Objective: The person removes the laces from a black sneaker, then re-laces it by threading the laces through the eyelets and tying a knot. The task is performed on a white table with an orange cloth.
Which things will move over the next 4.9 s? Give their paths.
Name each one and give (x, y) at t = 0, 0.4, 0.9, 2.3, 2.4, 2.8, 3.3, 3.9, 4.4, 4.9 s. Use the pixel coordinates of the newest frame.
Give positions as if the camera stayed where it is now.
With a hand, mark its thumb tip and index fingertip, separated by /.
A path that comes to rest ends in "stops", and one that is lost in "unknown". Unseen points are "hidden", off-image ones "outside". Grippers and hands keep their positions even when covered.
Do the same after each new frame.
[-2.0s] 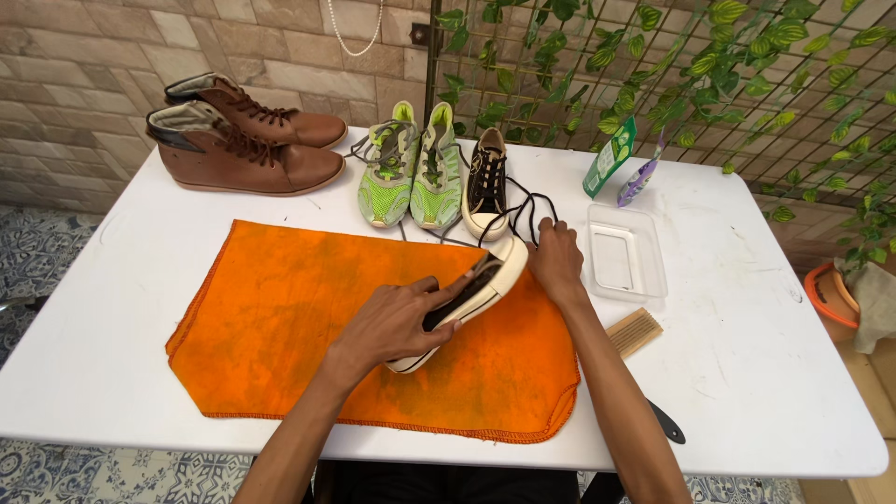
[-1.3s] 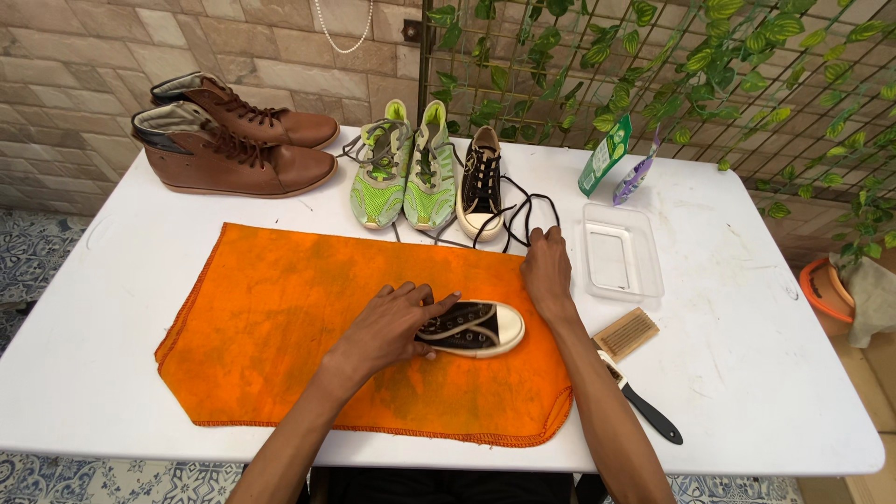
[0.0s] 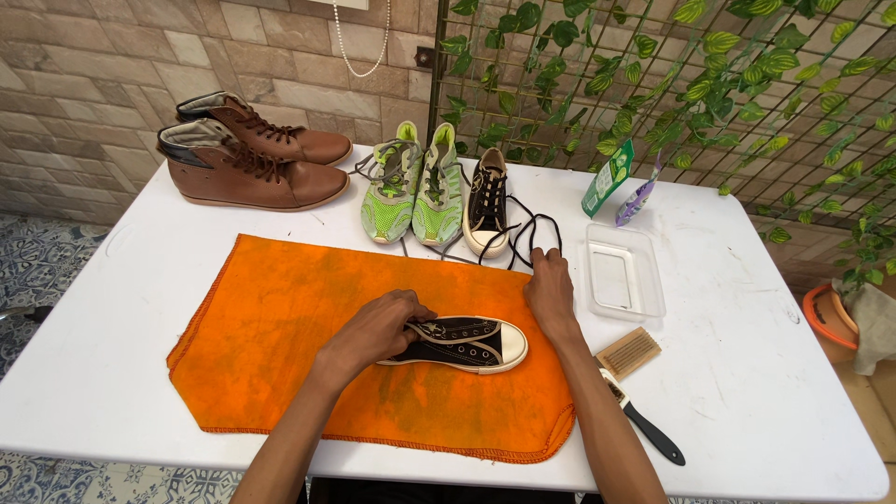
black shoelace: (532, 234) (533, 233) (534, 233) (528, 248) (529, 249) stops
left hand: (416, 336)/(426, 324) (419, 335)/(426, 324) (418, 336)/(427, 323) (458, 345)/(465, 342) (461, 341)/(465, 338) (468, 334)/(469, 335) (469, 324)/(473, 325) (476, 362)/(468, 352) (474, 354)/(471, 356) (468, 336)/(460, 338)
right hand: (541, 279)/(535, 266) (542, 281)/(536, 267) (547, 284)/(539, 259) (494, 304)/(489, 308) (495, 315)/(486, 319) (492, 320)/(486, 325) (492, 321)/(478, 314) (494, 320)/(488, 322) (494, 330)/(484, 330) (499, 340)/(490, 347)

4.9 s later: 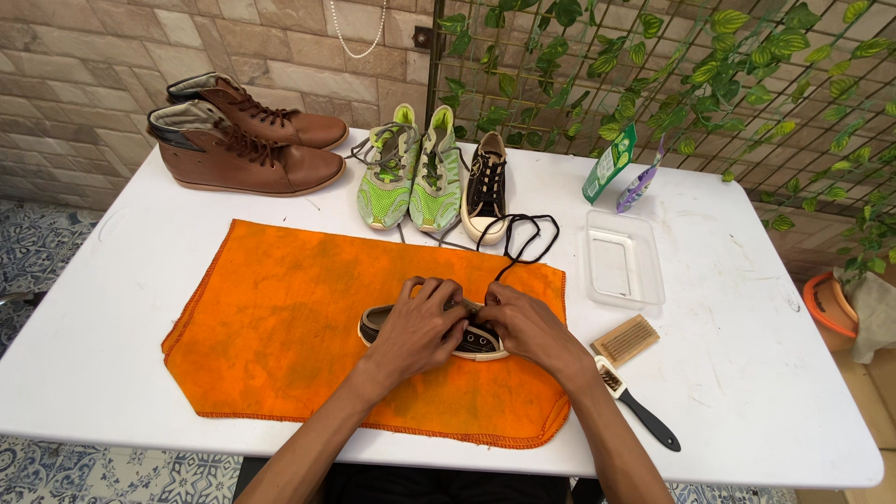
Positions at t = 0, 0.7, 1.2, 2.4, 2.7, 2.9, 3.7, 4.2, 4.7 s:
black shoelace: (524, 241) (517, 252) (520, 257) (518, 257) (517, 258) (518, 259) (514, 269) (509, 275) (482, 286)
left hand: (465, 322)/(457, 324) (465, 336)/(459, 334) (471, 347)/(469, 344) (469, 344)/(465, 339) (469, 343)/(462, 338) (468, 340)/(463, 336) (478, 342)/(470, 336) (463, 342)/(473, 328) (470, 339)/(465, 330)
right hand: (496, 327)/(487, 334) (499, 339)/(496, 346) (502, 314)/(485, 318) (495, 334)/(480, 333) (486, 353)/(484, 359) (486, 353)/(486, 366) (498, 334)/(487, 328) (480, 374)/(479, 380) (499, 374)/(466, 368)

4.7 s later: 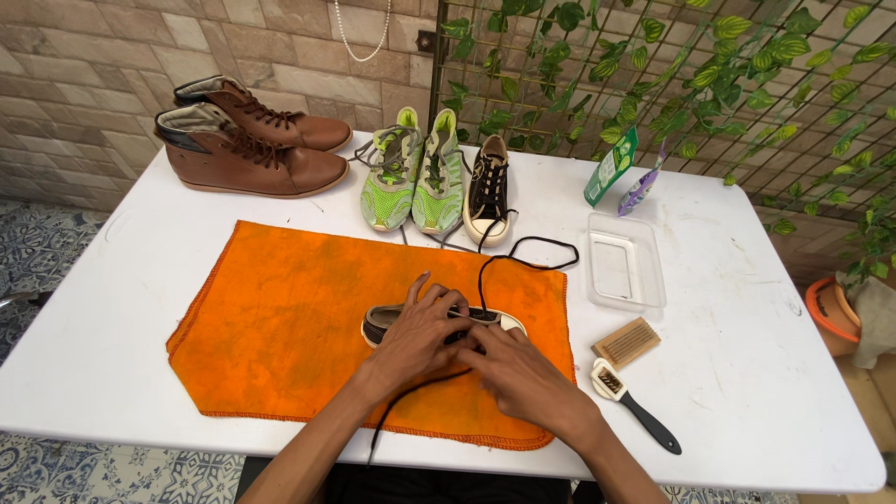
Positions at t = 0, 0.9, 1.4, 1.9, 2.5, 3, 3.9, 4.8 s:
black shoelace: (483, 287) (499, 295) (499, 294) (488, 318) (489, 308) (485, 308) (482, 299) (466, 292)
left hand: (471, 339)/(465, 330) (473, 344)/(475, 333) (472, 342)/(469, 333) (476, 345)/(477, 327) (472, 343)/(478, 332) (479, 345)/(477, 330) (479, 267)/(476, 249) (466, 324)/(473, 278)
right hand: (500, 374)/(467, 368) (486, 404)/(473, 380) (498, 364)/(482, 370) (477, 423)/(468, 436) (504, 381)/(480, 385) (490, 396)/(484, 407) (472, 408)/(485, 407) (499, 303)/(495, 315)

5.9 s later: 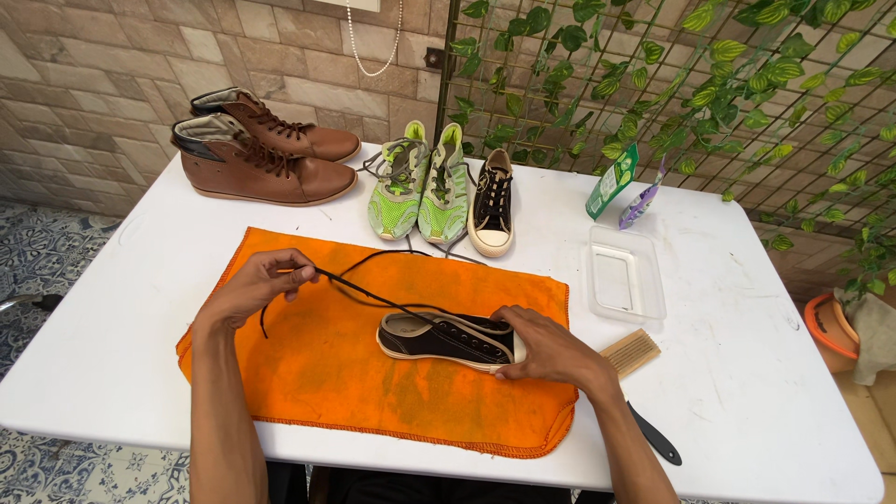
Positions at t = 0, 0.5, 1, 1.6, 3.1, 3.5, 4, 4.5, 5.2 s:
black sneaker with white toe cap: (451, 340) (458, 341) (459, 339) (461, 339) (459, 342) (480, 336) (503, 335) stops
black shoelace: (378, 298) (371, 291) (339, 329) (341, 323) (328, 312) (341, 300) (369, 302) (362, 301) (345, 289)
left hand: (316, 272)/(315, 280) (316, 271)/(327, 269) (217, 312)/(220, 320) (245, 258)/(252, 255) (250, 282)/(255, 271) (203, 277)/(206, 270) (253, 286)/(253, 283) (236, 278)/(233, 274) (198, 279)/(172, 270)
right hand: (495, 379)/(491, 323) (502, 378)/(498, 325) (498, 369)/(500, 328) (499, 371)/(498, 323) (497, 387)/(492, 321) (520, 377)/(513, 321) (545, 374)/(537, 315) (536, 373)/(534, 316) (536, 369)/(534, 318)

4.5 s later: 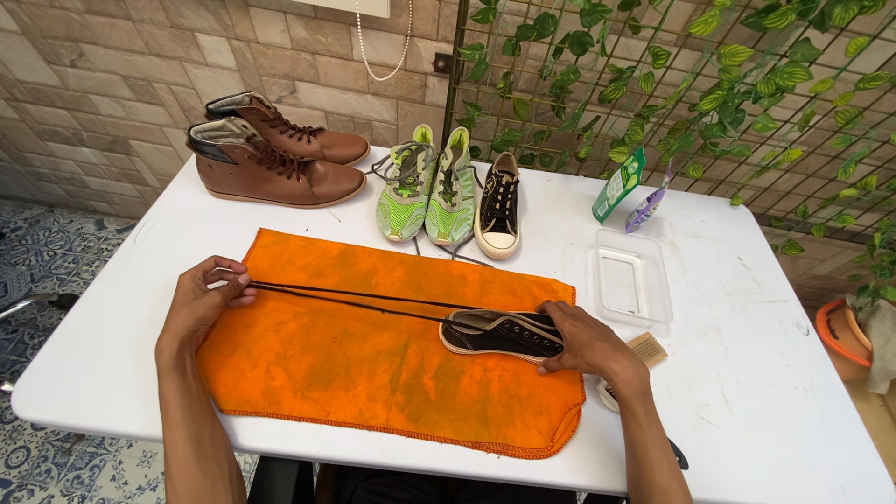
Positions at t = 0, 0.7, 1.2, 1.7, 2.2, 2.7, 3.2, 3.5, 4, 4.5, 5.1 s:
black sneaker with white toe cap: (507, 336) (506, 335) (475, 342) (473, 340) (474, 340) (478, 341) (478, 341) (481, 340) (482, 341) (477, 342) (459, 339)
black shoelace: (370, 301) (353, 289) (321, 282) (319, 274) (326, 282) (396, 254) (430, 264) (432, 264) (441, 268) (444, 269) (377, 248)
left hand: (247, 278)/(244, 274) (211, 278)/(186, 269) (148, 250)/(113, 249) (134, 241)/(93, 250) (147, 235)/(121, 252) (248, 163)/(235, 163) (474, 324)/(477, 317) (490, 345)/(496, 323) (485, 342)/(492, 345) (448, 349)/(450, 326) (468, 273)/(475, 286)
right hand: (541, 374)/(539, 318) (542, 371)/(539, 320) (507, 371)/(503, 317) (496, 332)/(501, 325) (510, 352)/(508, 327) (515, 316)/(517, 318) (518, 300)/(516, 290) (513, 302)/(513, 291) (525, 285)/(526, 287) (503, 314)/(504, 306) (475, 347)/(486, 351)

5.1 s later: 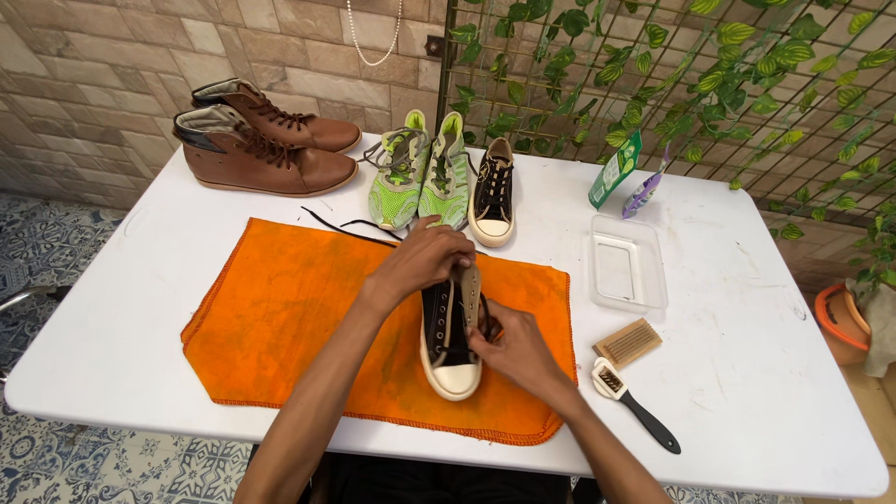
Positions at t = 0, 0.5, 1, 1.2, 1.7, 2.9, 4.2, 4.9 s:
black sneaker with white toe cap: (451, 325) (448, 319) (466, 320) (468, 321) (469, 322) (446, 322) stops
black shoelace: (367, 234) (408, 253) (412, 277) (389, 277) (364, 307) (516, 368) (512, 360) (500, 355)
left hand: (460, 259)/(467, 272) (491, 326)/(473, 318) (444, 272)/(436, 274) (368, 226)/(367, 227) (468, 304)/(444, 307) (438, 300)/(435, 303) (451, 325)/(445, 311) (428, 335)/(440, 315)
right hand: (467, 333)/(478, 337) (498, 293)/(483, 315) (479, 315)/(485, 301) (473, 309)/(481, 300) (480, 307)/(488, 297) (529, 317)/(537, 310) (534, 281)/(537, 268) (490, 285)/(492, 279)

